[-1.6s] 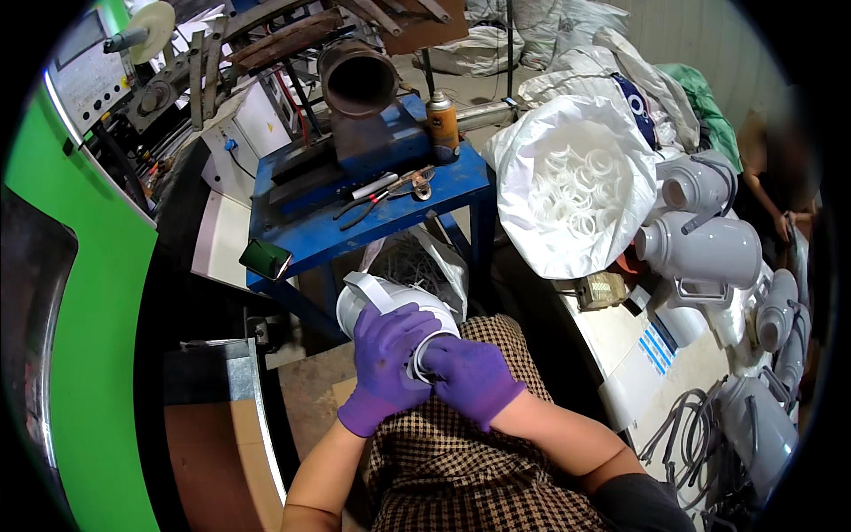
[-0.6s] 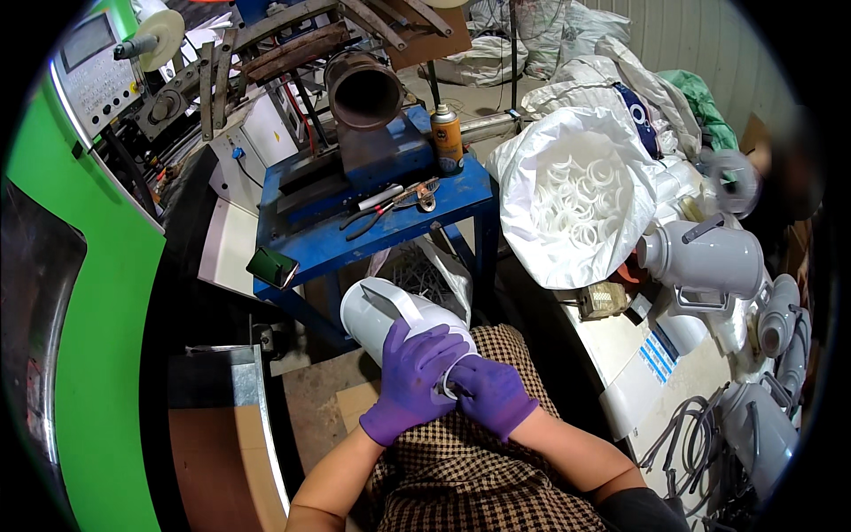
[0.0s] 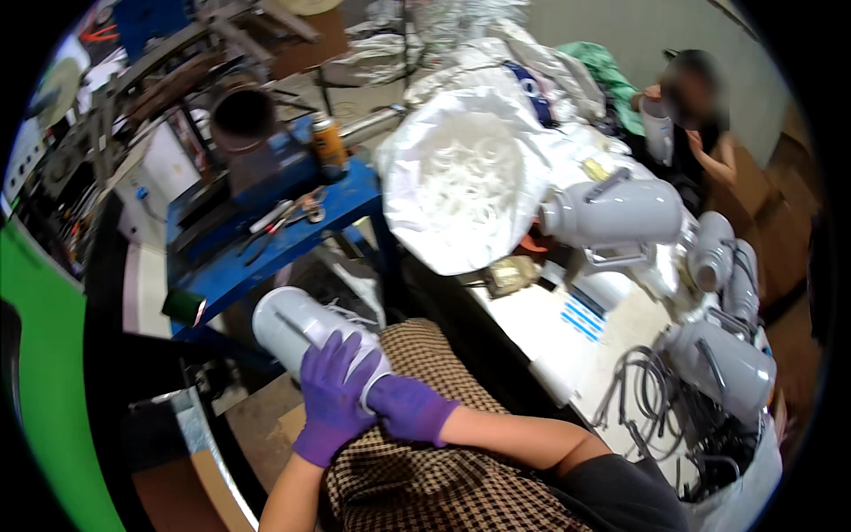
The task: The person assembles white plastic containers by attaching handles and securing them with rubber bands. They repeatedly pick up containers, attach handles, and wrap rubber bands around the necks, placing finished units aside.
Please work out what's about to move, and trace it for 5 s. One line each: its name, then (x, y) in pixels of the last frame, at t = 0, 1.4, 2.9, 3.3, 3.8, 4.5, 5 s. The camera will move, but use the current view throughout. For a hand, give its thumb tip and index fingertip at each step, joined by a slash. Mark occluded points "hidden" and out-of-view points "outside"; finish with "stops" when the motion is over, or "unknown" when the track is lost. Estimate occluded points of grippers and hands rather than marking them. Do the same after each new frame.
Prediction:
light grey plastic jug with side handle: (312, 340) (369, 378) (242, 139) (244, 120) stops
white sack of grey plastic scraps: (339, 290) (339, 290) (328, 300) (325, 311) (339, 327) (284, 331) (282, 321)
left hand: (386, 393)/(378, 358) (424, 478)/(446, 466) (272, 197)/(264, 151) (292, 180)/(304, 168) (335, 369)/(327, 385) (231, 359)/(224, 361) (351, 392)/(339, 369)
right hand: (382, 414)/(374, 406) (360, 311)/(364, 309) (310, 306)/(309, 316) (324, 318)/(328, 317) (368, 300)/(383, 296) (318, 283)/(332, 287) (361, 310)/(379, 309)

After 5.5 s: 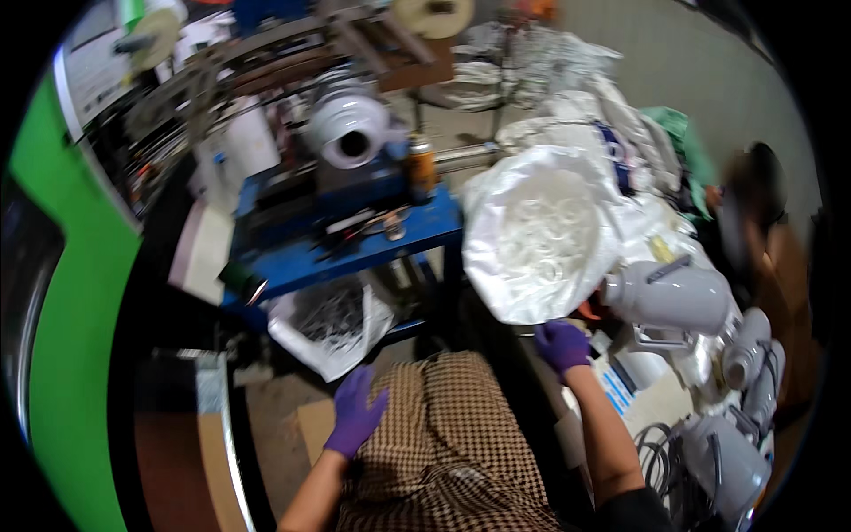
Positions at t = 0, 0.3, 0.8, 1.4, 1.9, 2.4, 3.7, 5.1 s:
left hand: (390, 395)/(374, 370) (428, 410)/(416, 376) (424, 398)/(413, 363) (410, 409)/(400, 374) (410, 397)/(402, 365) stops
right hand: (532, 331)/(543, 341) (453, 390)/(463, 360) (448, 377)/(459, 344) (426, 381)/(437, 349) (433, 377)/(446, 346) stops

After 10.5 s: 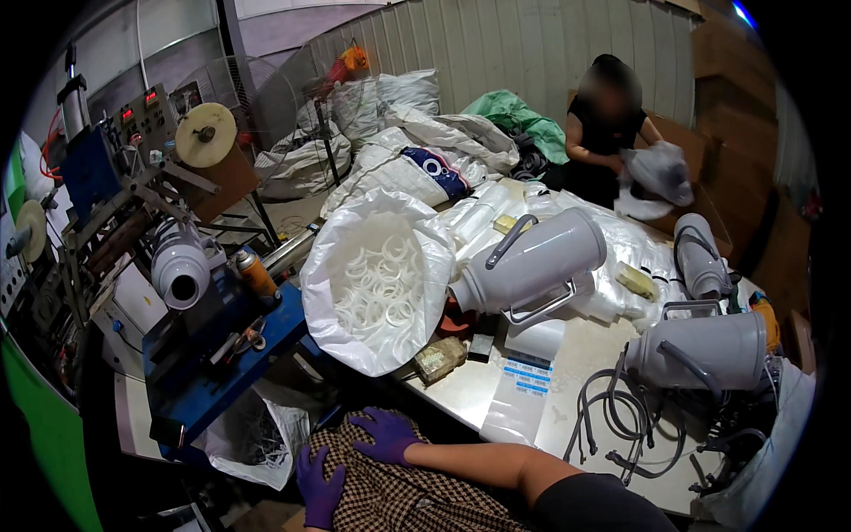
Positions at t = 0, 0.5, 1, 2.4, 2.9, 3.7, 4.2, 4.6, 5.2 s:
grey plastic jug with dark carry handle: (533, 262) (533, 262) (533, 262) (522, 243) (504, 170) (479, 172) stops
left hand: (344, 469)/(325, 450) (348, 467)/(327, 449) (323, 481)/(300, 462) (323, 477)/(312, 462) (326, 474)/(313, 459) (328, 436)/(320, 427) (326, 425)/(322, 421) (325, 426)/(323, 422) (318, 427)/(317, 419)
right hand: (357, 444)/(355, 417) (306, 530)/(266, 500) outside (518, 264)/(517, 256) (428, 229)/(425, 216) (332, 447)/(321, 419) (326, 439)/(322, 414) stops

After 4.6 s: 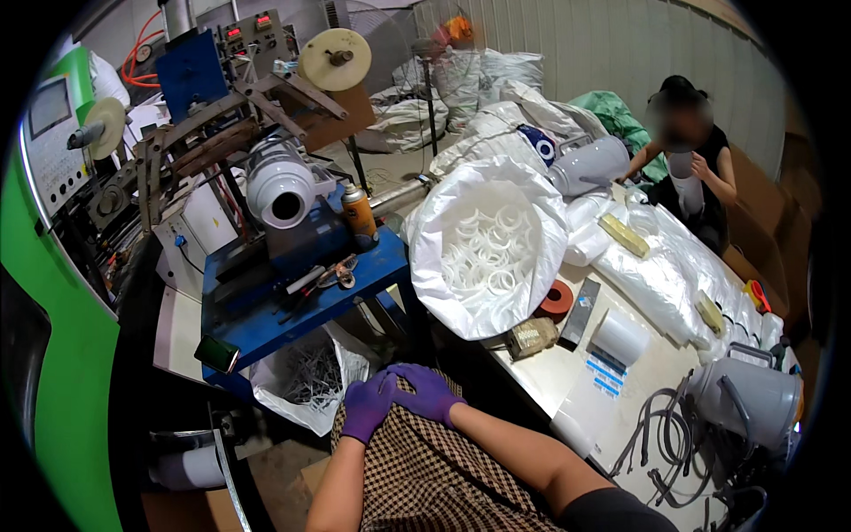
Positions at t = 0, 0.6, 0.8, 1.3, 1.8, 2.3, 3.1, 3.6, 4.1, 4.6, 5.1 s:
left hand: (393, 380)/(390, 376) (386, 380)/(385, 372) (385, 379)/(385, 371) (383, 381)/(382, 374) (388, 380)/(387, 374) (391, 380)/(390, 373) (421, 378)/(418, 374) (441, 374)/(440, 369) (408, 382)/(402, 381) (416, 377)/(413, 375) (419, 376)/(415, 374)
right hand: (391, 393)/(393, 367) (387, 393)/(390, 368) (386, 394)/(388, 369) (385, 395)/(386, 370) (390, 393)/(393, 368) (391, 394)/(393, 368) (417, 395)/(421, 372) (439, 390)/(442, 367) (405, 397)/(409, 378) (413, 396)/(415, 375) (415, 395)/(417, 374)

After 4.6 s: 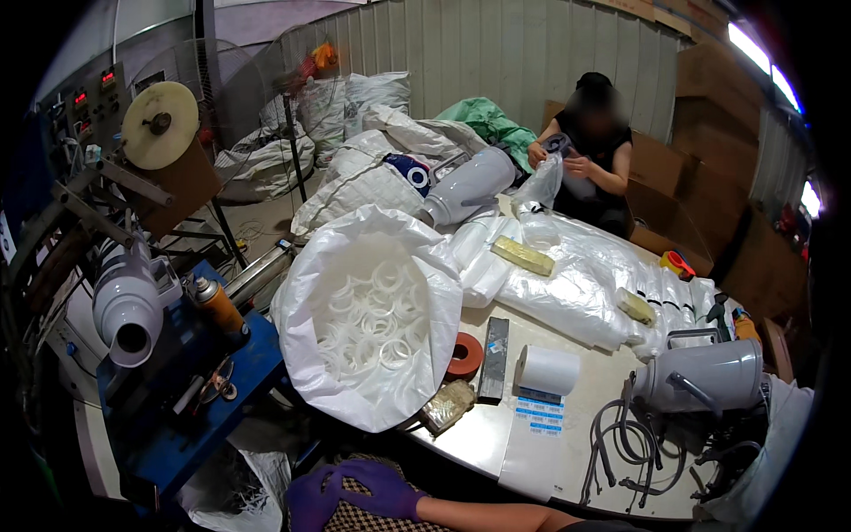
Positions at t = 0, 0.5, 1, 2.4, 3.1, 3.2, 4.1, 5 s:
right hand: (342, 494)/(336, 469) (344, 493)/(338, 467) (345, 493)/(340, 467) (343, 490)/(337, 467) (347, 490)/(342, 467) (347, 490)/(342, 467) (347, 488)/(341, 467) (355, 469)/(347, 446)

